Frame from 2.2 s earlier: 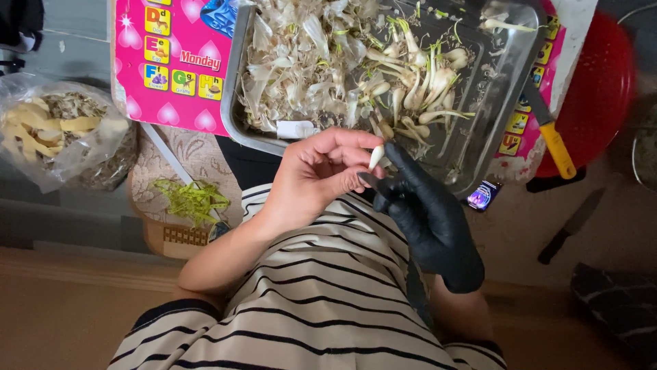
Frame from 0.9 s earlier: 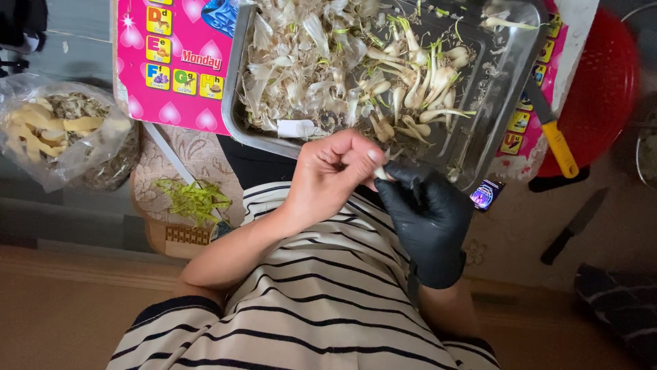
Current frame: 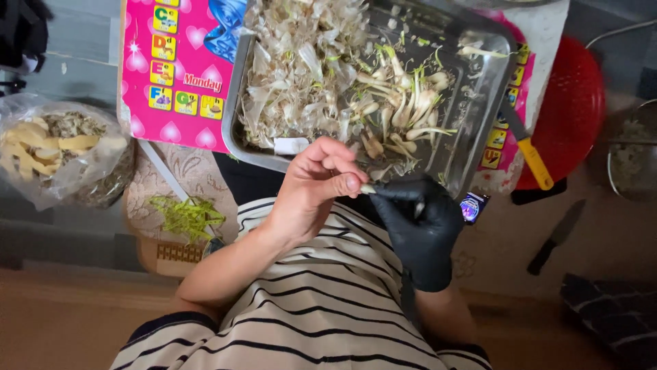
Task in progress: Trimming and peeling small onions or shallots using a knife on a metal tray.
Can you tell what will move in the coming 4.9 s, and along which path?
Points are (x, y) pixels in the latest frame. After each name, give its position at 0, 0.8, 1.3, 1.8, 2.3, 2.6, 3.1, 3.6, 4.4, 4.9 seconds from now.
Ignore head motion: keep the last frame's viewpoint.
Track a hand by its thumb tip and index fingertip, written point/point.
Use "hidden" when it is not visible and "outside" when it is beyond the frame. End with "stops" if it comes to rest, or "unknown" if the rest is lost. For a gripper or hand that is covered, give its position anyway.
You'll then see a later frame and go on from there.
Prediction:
yellow-handled paring knife: (418, 211) hidden hidden (475, 142) (386, 190) (381, 184) (390, 185) (390, 171) (387, 188) (387, 184)
small shallot with a round bulb: hidden hidden hidden (350, 114) (354, 139) (356, 149) (364, 154) (365, 143) (365, 153) (361, 152)
left hand: (359, 177)/(351, 151) (363, 128)/(367, 124) (381, 133)/(375, 120) (345, 106)/(344, 104) (337, 137)/(333, 133) (341, 151)/(334, 147) (352, 164)/(339, 158) (364, 151)/(354, 142) (352, 141)/(345, 139) (351, 141)/(343, 139)
right hand: (376, 187)/(383, 189) (472, 60)/(471, 65) (439, 100)/(459, 97) (413, 136)/(425, 118) (385, 186)/(390, 132) (375, 186)/(381, 144) (383, 185)/(386, 151) (388, 174)/(389, 143) (381, 190)/(380, 158) (377, 180)/(380, 152)

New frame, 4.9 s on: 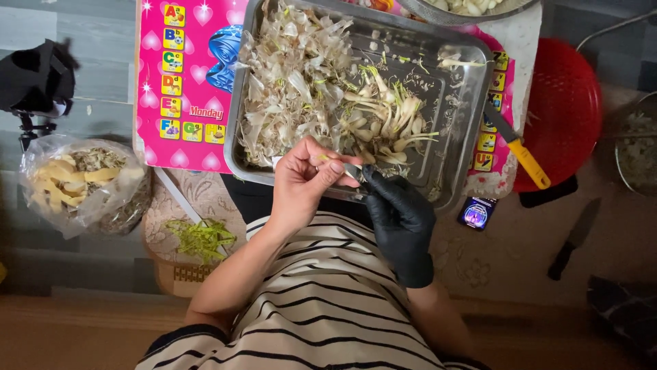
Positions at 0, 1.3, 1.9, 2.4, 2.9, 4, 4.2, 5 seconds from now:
yellow-handled paring knife: (376, 197) (397, 191) (383, 187) (381, 186) (382, 187) (403, 193) (405, 188) (368, 206)
small shallot with a round bulb: (350, 170) (354, 163) (354, 175) (352, 173) (349, 174) (360, 179) (360, 177) (345, 173)
left hand: (339, 160)/(334, 159) (360, 168)/(361, 165) (362, 175)/(362, 170) (363, 174)/(361, 168) (364, 174)/(362, 173) (358, 180)/(355, 171) (356, 181)/(358, 168) (337, 172)/(346, 165)
right hand: (368, 194)/(367, 169) (397, 187)/(393, 145) (387, 195)/(376, 159) (387, 197)/(377, 161) (379, 188)/(371, 156) (370, 182)/(377, 173) (372, 181)/(375, 173) (366, 208)/(358, 175)

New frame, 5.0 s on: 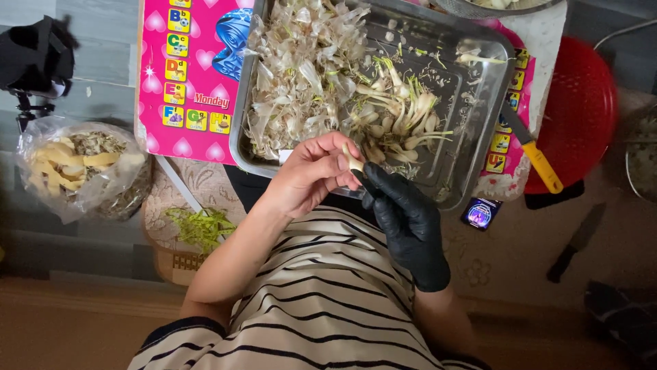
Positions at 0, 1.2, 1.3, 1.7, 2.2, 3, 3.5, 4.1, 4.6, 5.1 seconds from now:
yellow-handled paring knife: (378, 197) (385, 189) (387, 188) (409, 188) (384, 193) (384, 203) (376, 205) (376, 203) (377, 201) (410, 194)
small shallot with a round bulb: (354, 162) (365, 169) (365, 168) (364, 165) (364, 162) (361, 161) (361, 158) (363, 158) (366, 159) (373, 168)
left hand: (346, 160)/(355, 154) (360, 168)/(361, 160) (363, 173)/(364, 165) (363, 175)/(358, 159) (362, 173)/(357, 160) (357, 161)/(358, 147) (363, 167)/(362, 154) (365, 168)/(363, 155) (367, 168)/(365, 155) (365, 168)/(366, 161)
right hand: (376, 200)/(369, 165) (391, 186)/(381, 162) (391, 183)/(382, 160) (415, 188)/(413, 144) (386, 196)/(381, 161) (385, 199)/(386, 157) (374, 199)/(371, 159) (374, 193)/(372, 154) (376, 189)/(376, 153) (369, 175)/(381, 169)

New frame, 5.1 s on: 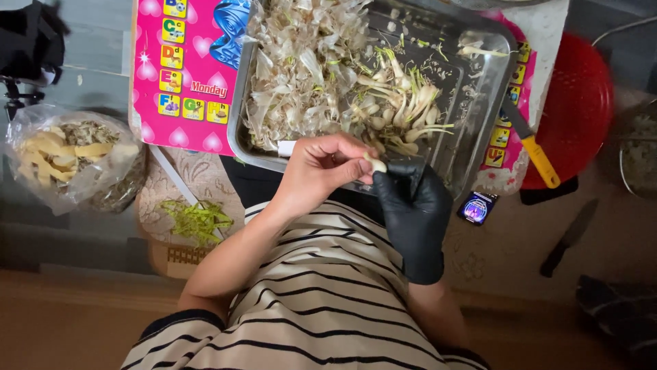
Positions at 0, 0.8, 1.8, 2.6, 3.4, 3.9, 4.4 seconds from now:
small shallot with a round bulb: (377, 164) (374, 169) (368, 175) (382, 168) (376, 168) (377, 173) (371, 181)
left hand: (369, 164)/(369, 157) (361, 165)/(364, 158) (357, 169)/(357, 166) (366, 170)/(363, 167) (377, 187)/(373, 168) (364, 167)/(370, 175) (385, 196)/(377, 190)
right hand: (372, 171)/(384, 165) (373, 178)/(385, 179) (370, 179)/(372, 180) (385, 180)/(380, 169) (379, 175)/(371, 190) (374, 180)/(371, 191) (369, 196)/(372, 200)

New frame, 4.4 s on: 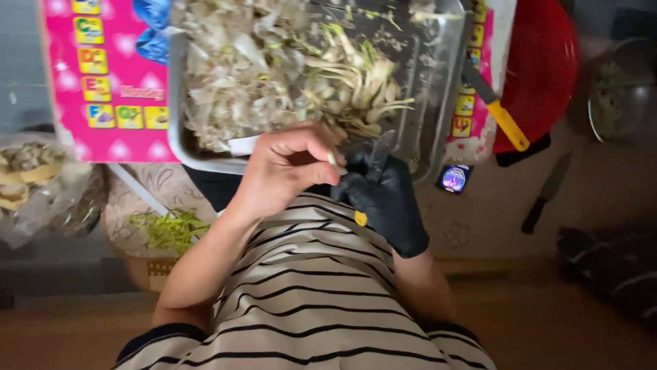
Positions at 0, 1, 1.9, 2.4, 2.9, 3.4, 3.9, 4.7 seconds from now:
yellow-handled paring knife: (375, 175) (381, 170) (395, 171) (391, 178) (390, 185) (391, 175) (391, 175) (406, 171)
small shallot with a round bulb: (335, 162) (350, 161) (345, 161) (347, 158) (352, 164) (348, 161) (348, 158) (361, 147)
left hand: (347, 177)/(339, 171) (339, 164)/(351, 161) (344, 168)/(339, 163) (343, 159)/(339, 159) (338, 159)/(335, 166) (331, 153)/(329, 164) (328, 147)/(326, 154) (342, 152)/(352, 145)
right hand: (337, 178)/(340, 182) (352, 165)/(346, 162) (353, 163)/(361, 156) (339, 160)/(356, 149) (348, 158)/(356, 153) (350, 154)/(357, 141) (357, 155)/(359, 146) (366, 157)/(375, 142)

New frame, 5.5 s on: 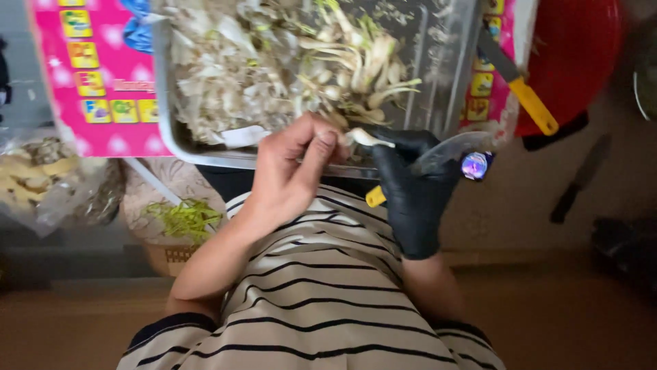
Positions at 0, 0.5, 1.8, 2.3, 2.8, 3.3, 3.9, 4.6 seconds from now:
yellow-handled paring knife: (425, 165) (415, 164) (405, 142) (380, 148) (365, 175) (358, 174) (385, 145) hidden
small shallot with a round bulb: (364, 138) (362, 150) (373, 136) (334, 148) (315, 146) (324, 149) (327, 139) hidden
left hand: (336, 132)/(345, 148) (349, 154)/(346, 145) (301, 113)/(312, 123) (333, 161)/(330, 137) (320, 155)/(326, 134) (329, 160)/(330, 137) (332, 149)/(330, 121) (336, 142)/(319, 143)
right hand: (372, 148)/(388, 140) (372, 157)/(378, 147) (389, 122)/(370, 129) (361, 133)/(355, 141) (359, 179)/(350, 142) (356, 179)/(348, 150) (351, 156)/(361, 93) unknown

